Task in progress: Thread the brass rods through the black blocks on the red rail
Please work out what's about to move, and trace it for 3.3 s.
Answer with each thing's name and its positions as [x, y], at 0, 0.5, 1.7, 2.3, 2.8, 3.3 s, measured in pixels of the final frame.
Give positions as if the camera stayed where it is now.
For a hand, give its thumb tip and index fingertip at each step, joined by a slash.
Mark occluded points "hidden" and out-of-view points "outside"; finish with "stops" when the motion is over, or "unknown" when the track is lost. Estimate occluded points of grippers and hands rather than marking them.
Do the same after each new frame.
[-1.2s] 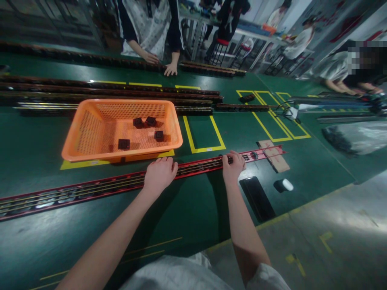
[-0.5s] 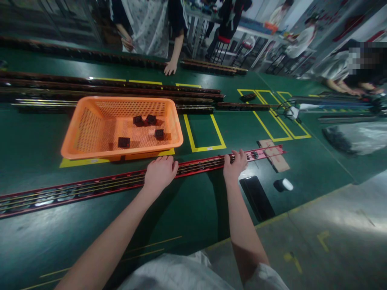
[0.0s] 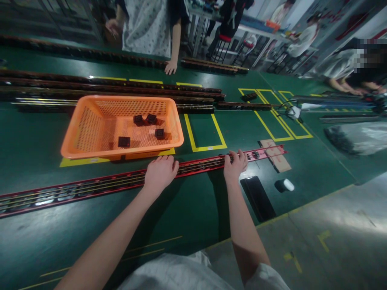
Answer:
left hand: [177, 161]/[172, 165] [180, 160]/[172, 165] [191, 164]/[181, 164] stops

